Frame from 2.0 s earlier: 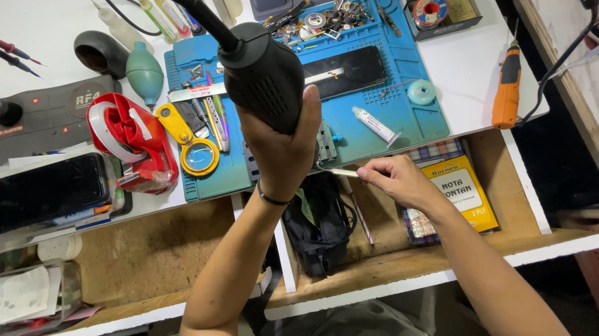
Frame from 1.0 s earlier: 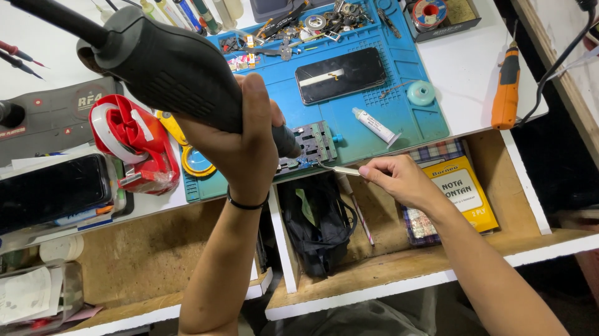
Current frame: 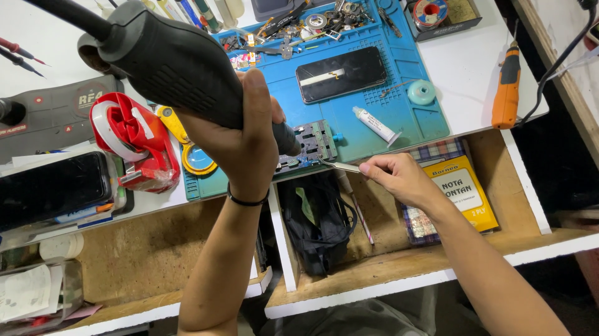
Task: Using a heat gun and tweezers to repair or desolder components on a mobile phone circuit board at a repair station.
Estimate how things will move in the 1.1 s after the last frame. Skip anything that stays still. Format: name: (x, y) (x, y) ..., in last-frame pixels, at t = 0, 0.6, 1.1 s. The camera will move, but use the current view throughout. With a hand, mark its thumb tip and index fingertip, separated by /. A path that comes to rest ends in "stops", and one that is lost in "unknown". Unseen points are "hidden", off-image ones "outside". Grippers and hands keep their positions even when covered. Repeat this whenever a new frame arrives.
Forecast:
black hot air gun: (195, 78) (217, 97) (159, 129)
metal curved tweezers: (350, 168) (388, 139) (358, 160)
left hand: (254, 74)/(216, 69) (264, 81)/(263, 100) (142, 140)/(132, 93)
right hand: (360, 166)/(367, 185) (391, 144)/(381, 161) (369, 165)/(357, 175)

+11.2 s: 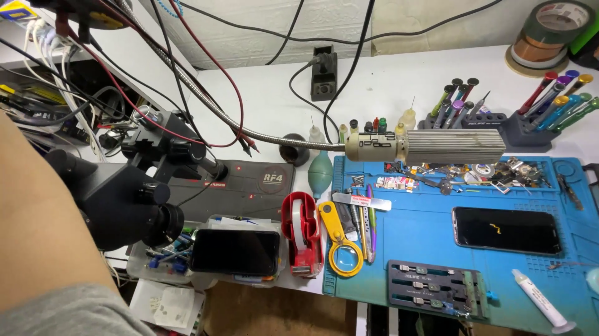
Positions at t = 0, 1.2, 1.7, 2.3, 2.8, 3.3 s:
metal curved tweezers: hidden hidden outside outside (582, 310) (582, 265)

